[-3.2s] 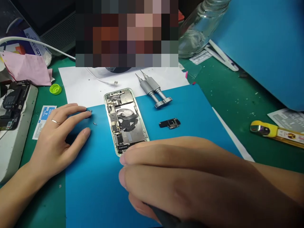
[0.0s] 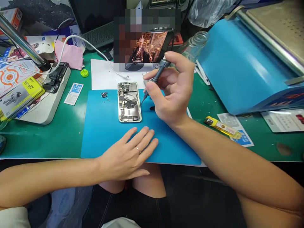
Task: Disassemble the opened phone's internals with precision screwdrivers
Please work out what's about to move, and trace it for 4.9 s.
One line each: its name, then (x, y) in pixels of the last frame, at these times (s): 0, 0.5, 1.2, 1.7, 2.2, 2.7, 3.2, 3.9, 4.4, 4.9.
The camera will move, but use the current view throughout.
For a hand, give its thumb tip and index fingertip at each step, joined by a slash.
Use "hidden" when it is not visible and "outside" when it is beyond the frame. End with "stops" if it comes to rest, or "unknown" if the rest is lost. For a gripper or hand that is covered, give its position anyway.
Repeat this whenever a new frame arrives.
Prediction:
dark gray precision screwdriver: (156, 78) (144, 89) (150, 84) (152, 78) (151, 86) (150, 84) (153, 80) (144, 90) (141, 93) (144, 93)
left hand: (150, 171)/(157, 140) (135, 154)/(145, 136) (136, 153)/(146, 135) (134, 155)/(145, 135) (133, 153)/(144, 134) (133, 156)/(145, 134) (135, 153)/(146, 134) stops
right hand: (145, 87)/(163, 58) (137, 101)/(149, 75) (142, 96)/(156, 62) (145, 90)/(159, 59) (145, 95)/(150, 72) (143, 95)/(154, 71) (147, 91)/(159, 66) (139, 101)/(149, 75) (135, 103)/(139, 74) (138, 102)/(145, 74)

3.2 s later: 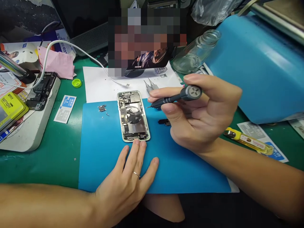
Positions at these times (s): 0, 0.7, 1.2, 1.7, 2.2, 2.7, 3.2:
dark gray precision screwdriver: (174, 99) (161, 112) (155, 115) (157, 113) (156, 111) (151, 120) (147, 125)
right hand: (162, 110)/(189, 81) (150, 123)/(173, 95) (145, 123)/(157, 93) (147, 120)/(161, 90) (144, 120)/(168, 86) (144, 129)/(149, 105) (144, 129)/(139, 108)

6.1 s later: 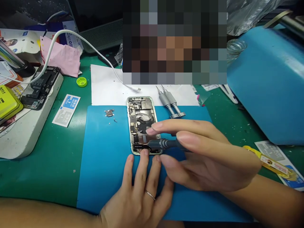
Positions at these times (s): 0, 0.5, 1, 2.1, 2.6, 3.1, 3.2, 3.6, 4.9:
dark gray precision screwdriver: (166, 144) (167, 142) hidden (192, 135) (188, 159) (191, 160) (191, 159) (208, 141) (192, 137)
left hand: (162, 200)/(172, 174) (162, 200)/(171, 175) (162, 199)/(171, 174) (166, 214)/(170, 175) (169, 225)/(163, 166) (168, 222)/(154, 166) (167, 221)/(154, 165) outside/(158, 168) (114, 137)/(114, 130)
right hand: (162, 147)/(185, 133) (156, 145)/(171, 130) unknown

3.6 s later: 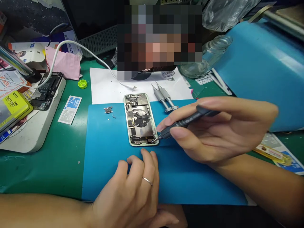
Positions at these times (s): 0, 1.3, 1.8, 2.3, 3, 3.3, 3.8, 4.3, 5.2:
dark gray precision screwdriver: (184, 123) (175, 123) (165, 126) (155, 129) (149, 127) (147, 127) (144, 128) stops
left hand: (176, 214)/(155, 158) (113, 132)/(114, 125) (126, 160)/(135, 147) (129, 160)/(133, 144) stops
right hand: (169, 124)/(198, 98) (159, 125)/(178, 96) unknown

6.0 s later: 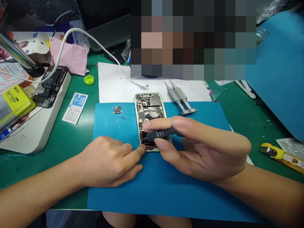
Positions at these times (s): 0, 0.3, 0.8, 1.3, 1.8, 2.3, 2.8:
dark gray precision screwdriver: (164, 133) (162, 135) (160, 139) (161, 134) (158, 136) (160, 135) (160, 136)
right hand: (154, 136)/(170, 112) (151, 138)/(151, 134) (152, 141)/(149, 143) (157, 135)/(155, 131) (150, 140)/(170, 126) (155, 135)/(156, 132) (150, 139)/(150, 135)

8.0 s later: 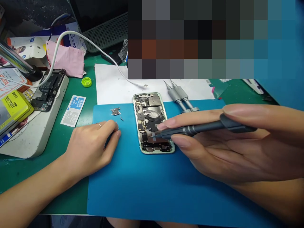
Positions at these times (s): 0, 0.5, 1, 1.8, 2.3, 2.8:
dark gray precision screwdriver: hidden hidden hidden (213, 88) (220, 91) (220, 91)
left hand: (117, 131)/(114, 135) (117, 131)/(113, 135) (151, 187)/(147, 173) (163, 211)/(184, 185) (162, 210)/(181, 182) (160, 209)/(182, 184)

